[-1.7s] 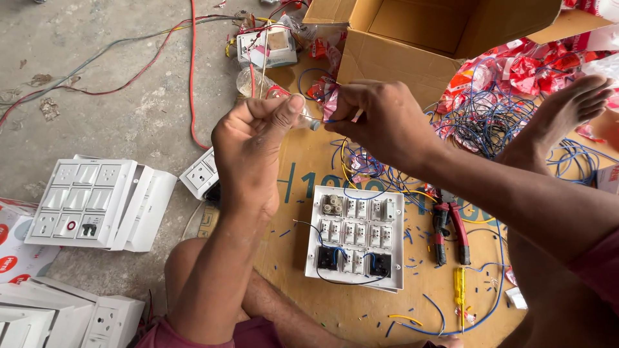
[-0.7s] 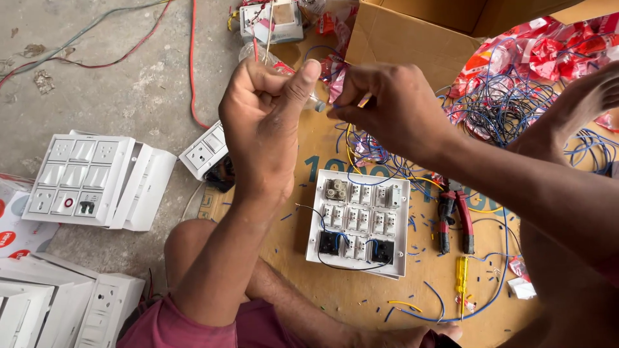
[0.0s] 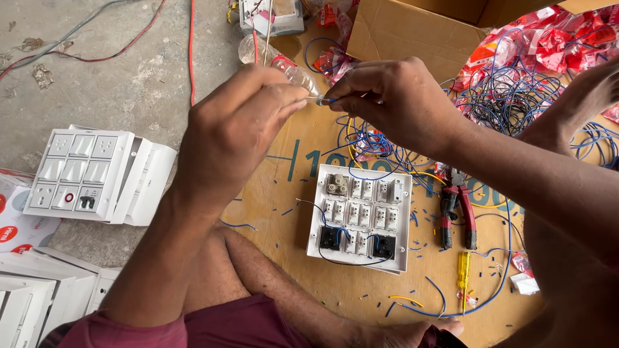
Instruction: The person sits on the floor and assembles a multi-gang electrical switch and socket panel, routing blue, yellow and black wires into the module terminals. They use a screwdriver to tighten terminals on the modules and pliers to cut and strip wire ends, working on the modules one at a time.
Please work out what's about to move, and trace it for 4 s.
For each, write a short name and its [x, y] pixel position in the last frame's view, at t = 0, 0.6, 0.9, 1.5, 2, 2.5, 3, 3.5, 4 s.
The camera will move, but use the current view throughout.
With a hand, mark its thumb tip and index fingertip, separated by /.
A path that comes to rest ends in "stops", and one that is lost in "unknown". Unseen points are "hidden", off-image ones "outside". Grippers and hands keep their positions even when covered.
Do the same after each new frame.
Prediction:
blue wire with stripped end: [330, 101] [334, 101] [336, 105] [331, 116] [333, 116] [329, 114] [352, 108] [384, 110] [394, 112]
left hand: [305, 105]/[298, 95] [302, 116]/[272, 118] [304, 113]/[274, 127] [289, 109]/[270, 149] [287, 143]/[285, 131] [294, 145]/[281, 158] [298, 132]/[301, 151] [362, 137]/[361, 140] [379, 142]/[363, 100]
right hand: [339, 105]/[335, 97] [338, 107]/[347, 98] [339, 104]/[353, 97] [333, 117]/[345, 104] [336, 119]/[336, 112] [331, 117]/[343, 105] [341, 105]/[345, 100] [383, 97]/[395, 85] [395, 144]/[397, 135]

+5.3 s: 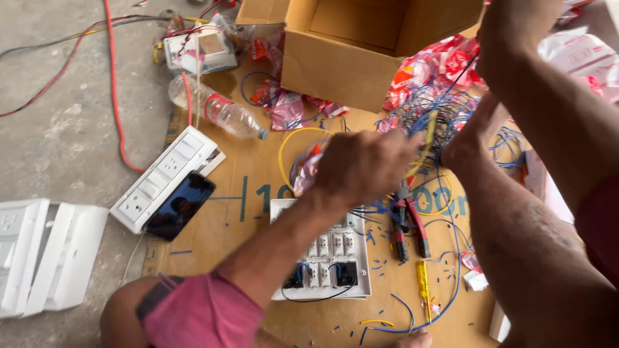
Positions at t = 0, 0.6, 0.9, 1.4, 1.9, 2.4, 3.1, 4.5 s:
blue wire with stripped end: [462, 73] [520, 40] hidden hidden hidden [302, 182] [308, 224] [334, 324]
bundle of blue wires with yellow tie: [414, 140] [492, 126] [472, 258] outside [341, 131] stops
left hand: [418, 141]/[394, 156] [501, 141]/[466, 166] [446, 128]/[404, 155] outside [251, 40]/[293, 43] [189, 182]/[209, 165] [227, 292]/[217, 286] [262, 343]/[253, 337]
right hand: outside/[496, 9] [519, 33]/[504, 39] [531, 51]/[514, 49] [566, 64]/[572, 60] [387, 120]/[363, 88] [392, 197]/[367, 180] [393, 165]/[389, 154] [355, 333]/[343, 337]

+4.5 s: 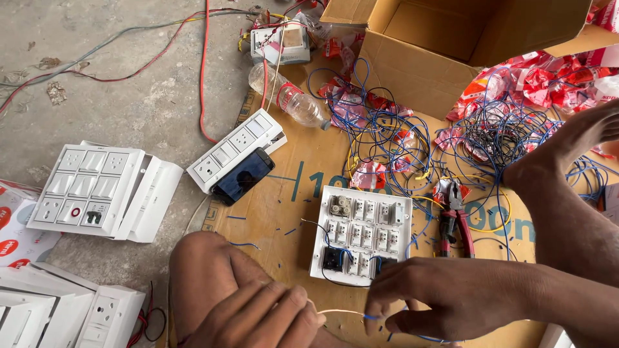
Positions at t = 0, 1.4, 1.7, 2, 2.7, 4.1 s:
blue wire with stripped end: [373, 317] [330, 264] [320, 267] [324, 254] [327, 257] [324, 261]
yellow screwdriver: [468, 284] [468, 284] [469, 274] [428, 188] [400, 161] [363, 153]
left hand: [305, 318]/[299, 310] [353, 216]/[368, 207] [361, 213]/[366, 211] [362, 205]/[372, 198] [351, 214]/[367, 205] [350, 215]/[366, 210]
right hand: [391, 331]/[378, 332] [493, 329]/[502, 312] [485, 320]/[496, 302] [454, 259]/[458, 223] [434, 222]/[464, 198] [425, 209]/[420, 192]

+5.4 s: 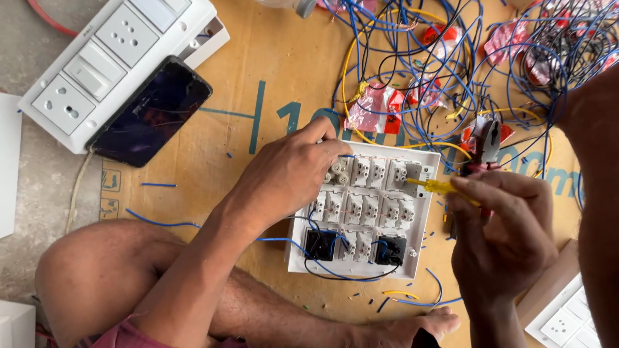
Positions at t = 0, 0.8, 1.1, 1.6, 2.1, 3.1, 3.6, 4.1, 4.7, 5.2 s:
yellow screwdriver: [440, 188] [452, 181] [446, 178] [426, 180] [415, 184] [407, 186] [407, 179] stops
right hand: [446, 199]/[464, 173] [473, 192]/[495, 162] [436, 190]/[461, 160] [421, 189]/[450, 172] [411, 187]/[427, 161] [397, 200]/[420, 168] [428, 190]/[431, 161] [427, 187]/[433, 173] [424, 193]/[436, 173] [429, 193]/[433, 159]

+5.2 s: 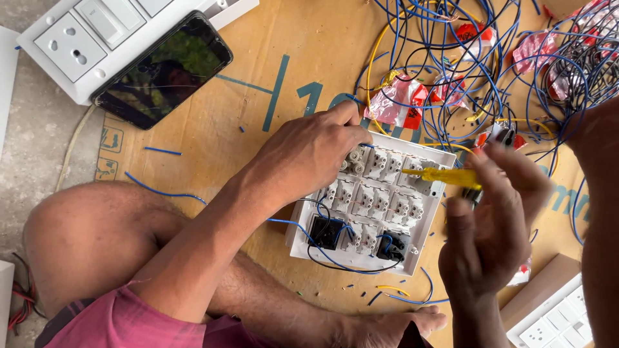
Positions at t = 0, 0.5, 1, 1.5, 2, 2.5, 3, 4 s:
yellow screwdriver: [445, 176] [447, 176] [447, 175] [416, 180] [417, 177] [419, 178] [427, 171] [425, 178]
right hand: [467, 192]/[478, 157] [462, 184]/[476, 163] [445, 182]/[489, 162] [405, 176]/[438, 161] [425, 188]/[440, 175] [426, 194]/[437, 165] [447, 183]/[458, 160] [423, 190]/[446, 163]

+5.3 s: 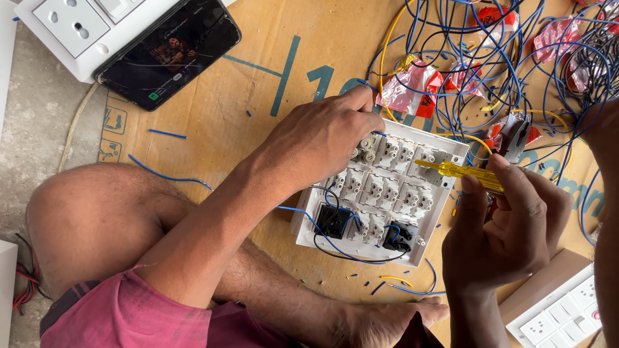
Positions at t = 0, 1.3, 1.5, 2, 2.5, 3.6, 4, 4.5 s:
yellow screwdriver: [462, 173] [465, 177] [452, 178] [454, 176] [508, 178] [474, 184] [474, 183] [499, 191]
right hand: [472, 182]/[497, 167] [485, 181]/[504, 174] [443, 179]/[475, 173] [451, 173]/[481, 177] [509, 187]/[569, 177] [480, 184]/[503, 177] [470, 180]/[511, 171] [541, 209]/[541, 187]

